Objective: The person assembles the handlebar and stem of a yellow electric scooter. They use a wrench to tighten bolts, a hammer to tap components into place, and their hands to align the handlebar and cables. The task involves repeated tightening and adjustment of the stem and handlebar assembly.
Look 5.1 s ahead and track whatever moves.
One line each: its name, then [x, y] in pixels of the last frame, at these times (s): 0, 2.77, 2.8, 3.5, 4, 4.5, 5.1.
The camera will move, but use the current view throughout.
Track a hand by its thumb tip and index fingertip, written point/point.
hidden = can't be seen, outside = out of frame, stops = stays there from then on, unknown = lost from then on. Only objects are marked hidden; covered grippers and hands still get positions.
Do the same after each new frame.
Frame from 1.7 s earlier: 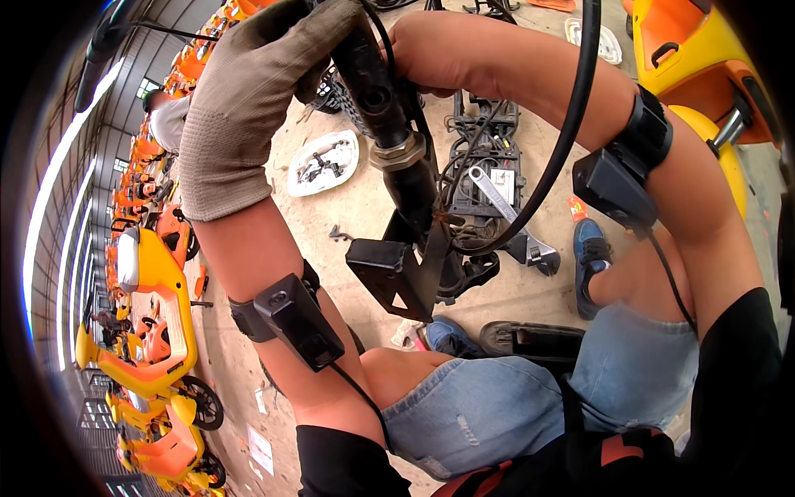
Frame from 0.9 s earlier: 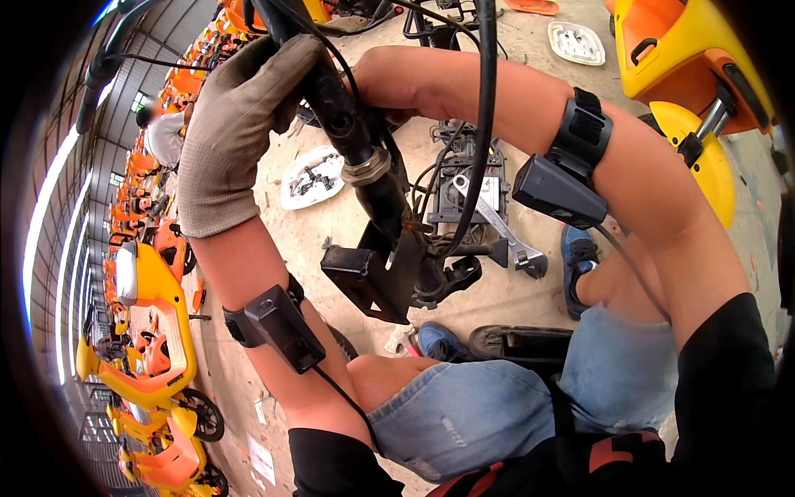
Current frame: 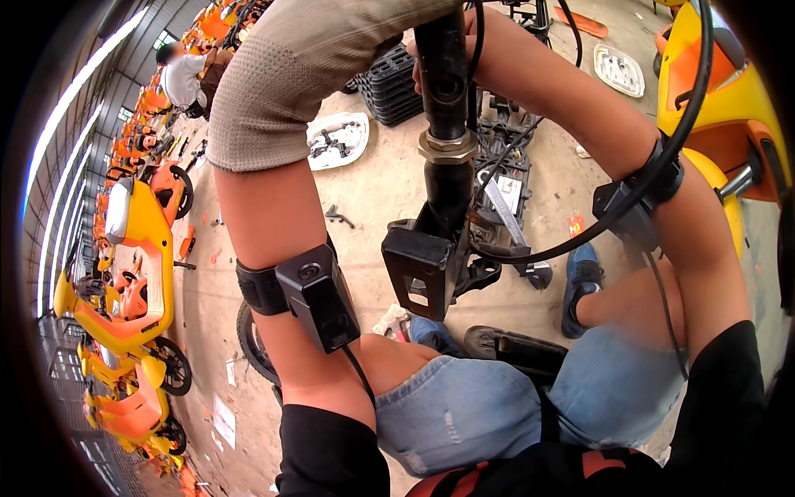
black handlebar and stem assembly: [441, 37] outside outside outside outside outside [359, 8]
left hand: outside [438, 101]/[412, 82] [437, 102]/[411, 81] [433, 104]/[397, 76] [441, 103]/[399, 75] [434, 101]/[405, 80] [420, 113]/[391, 92]
right hand: [407, 59]/[410, 73] [410, 67]/[406, 87] [409, 66]/[405, 86] [387, 63]/[397, 87] [388, 67]/[398, 88] [403, 62]/[404, 85] [386, 70]/[402, 95]

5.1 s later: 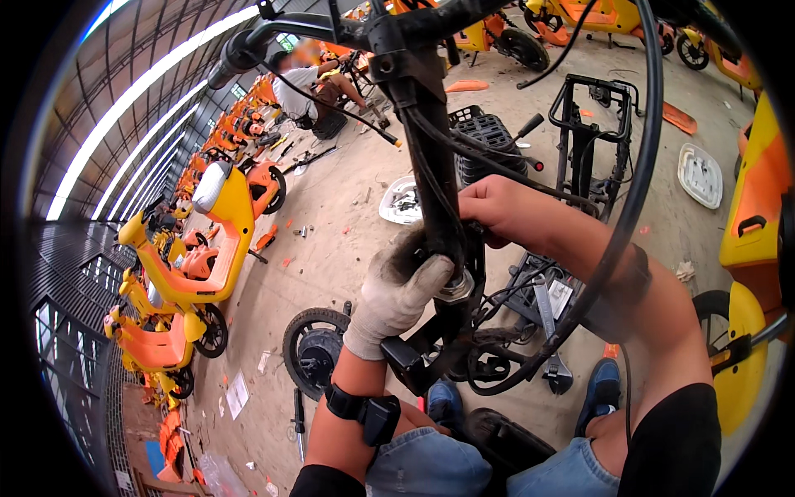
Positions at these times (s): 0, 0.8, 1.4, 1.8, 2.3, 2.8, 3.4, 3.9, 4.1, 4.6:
black handlebar and stem assembly: [429, 143] [373, 139] [397, 137] [411, 134] [429, 143] [456, 135] [461, 143] [471, 144] [475, 149] [448, 154]
left hand: [450, 260]/[444, 223] [436, 258]/[413, 208] [447, 261]/[428, 213] [361, 222]/[405, 207] [224, 79]/[282, 78] [223, 31]/[240, 42] [216, 24]/[222, 50] [214, 22]/[223, 40] [219, 18]/[227, 35] [226, 30]/[243, 41]
right hand: [442, 206]/[450, 231] [427, 204]/[432, 224] [441, 210]/[444, 228] [437, 204]/[454, 228] [448, 209]/[459, 230] [456, 204]/[459, 225] [455, 200]/[459, 218] [473, 202]/[460, 213] [471, 202]/[462, 214] [464, 192]/[472, 220]

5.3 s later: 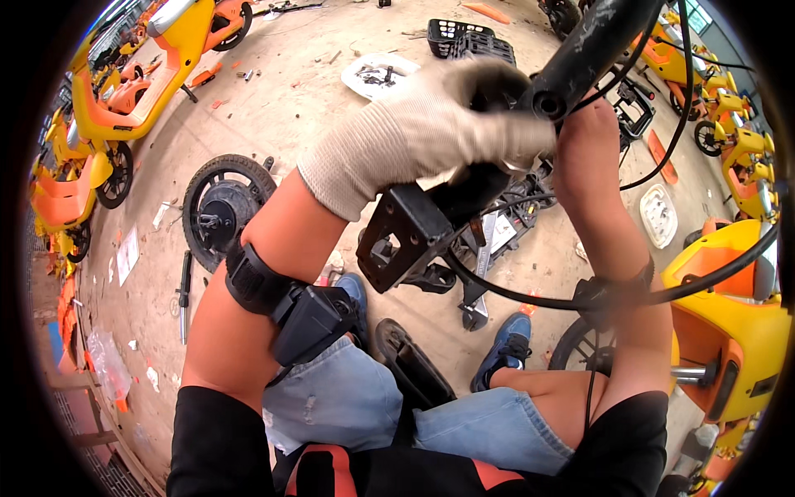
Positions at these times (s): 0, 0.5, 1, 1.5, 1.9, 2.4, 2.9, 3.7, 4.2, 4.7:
black handlebar and stem assembly: [594, 43] [609, 41] [588, 28] outside outside outside outside outside outside outside
left hand: [545, 128]/[522, 97] [542, 161]/[528, 120] [552, 143]/[528, 132] [534, 147]/[504, 135] [524, 142]/[498, 128] [521, 128]/[492, 120] [487, 105]/[462, 109] [492, 95]/[464, 111] [536, 136]/[506, 123] [523, 134]/[496, 125]
right hand: [560, 71]/[533, 93] [548, 77]/[532, 84] [532, 78]/[522, 93] [503, 63]/[505, 108] [489, 57]/[502, 88] [500, 62]/[479, 102] [456, 50]/[476, 65] [467, 52]/[476, 75] [482, 58]/[508, 101] [495, 50]/[473, 73]

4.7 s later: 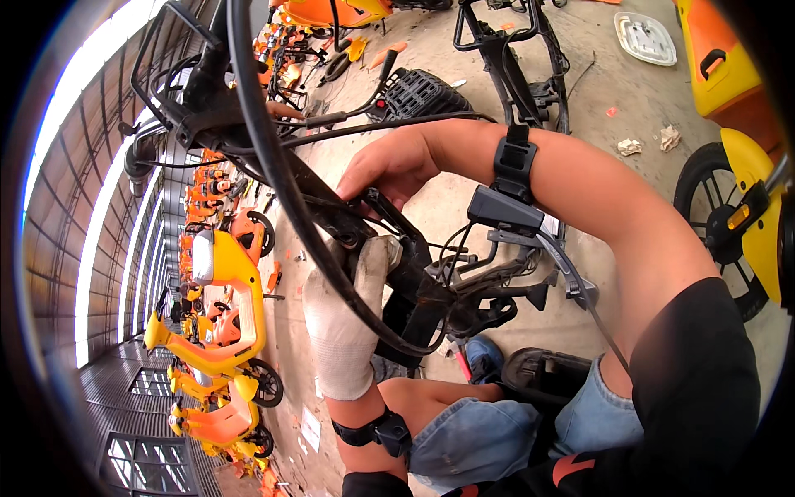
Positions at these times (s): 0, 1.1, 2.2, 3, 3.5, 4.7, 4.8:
black handlebar and stem assembly: [280, 168] [271, 157] [295, 156] [295, 161] [290, 161] stops
right hand: [333, 196]/[345, 216] [332, 192]/[358, 214] [348, 186]/[373, 194] [345, 189]/[353, 204] [335, 192]/[371, 185] [328, 183]/[360, 210] [329, 185]/[366, 212]

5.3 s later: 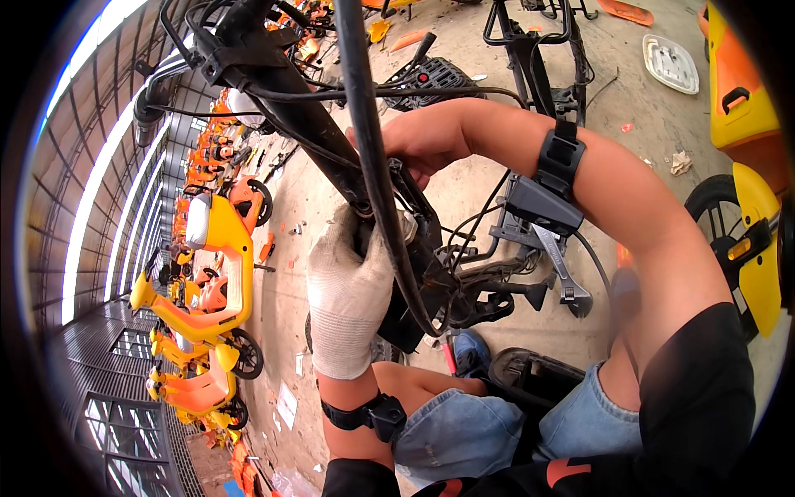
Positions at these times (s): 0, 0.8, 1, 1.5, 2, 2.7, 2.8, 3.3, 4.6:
black handlebar and stem assembly: [308, 124] [361, 123] [370, 115] [354, 93] [351, 104] [361, 112] [359, 112] [358, 109] [371, 94]
left hand: [394, 215]/[381, 203] [398, 215]/[383, 209] [405, 206]/[390, 201] [402, 216]/[382, 206] [391, 224]/[381, 228] [403, 212]/[384, 200] [400, 211]/[383, 201] [398, 208]/[382, 203] [304, 224]/[342, 198]
right hand: [348, 156]/[366, 179] [382, 148]/[376, 168] [390, 129]/[371, 159] [390, 125]/[392, 148] [384, 124]/[392, 153] [384, 135]/[382, 152] [378, 140]/[379, 156] [374, 138]/[380, 159] [381, 142]/[384, 159]

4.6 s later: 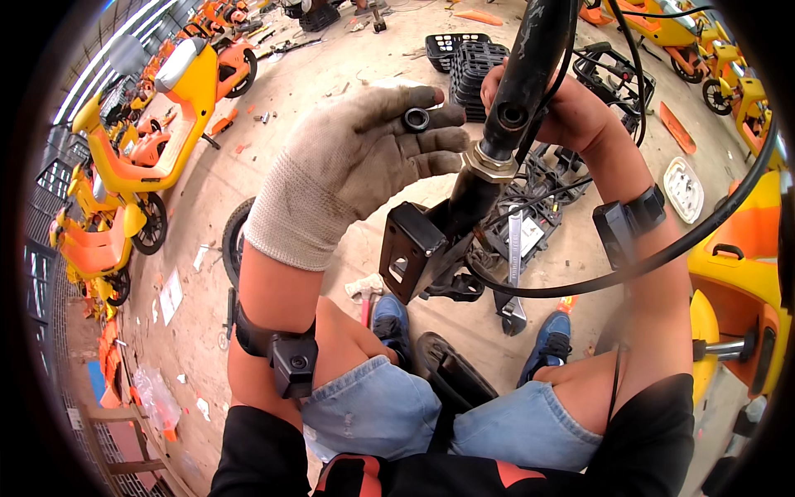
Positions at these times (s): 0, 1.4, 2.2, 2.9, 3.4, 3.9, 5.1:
black handlebar and stem assembly: [542, 37] [518, 35] [505, 35] [505, 31] [506, 35] [498, 34] [585, 23]
small black ring spacer: [416, 119] [446, 115] [501, 117] [502, 114] [505, 119] [489, 120] [538, 122]
left hand: [390, 87]/[446, 93] [437, 95]/[443, 89] [502, 125]/[481, 109] [501, 119]/[482, 105] [497, 131]/[487, 106] [485, 147]/[464, 106] [523, 144]/[501, 136]
right hand: [515, 78]/[494, 92] [504, 58]/[472, 104] [491, 66]/[457, 96] [490, 72]/[461, 98] [494, 74]/[457, 93] [490, 69]/[455, 96] [524, 64]/[522, 109]

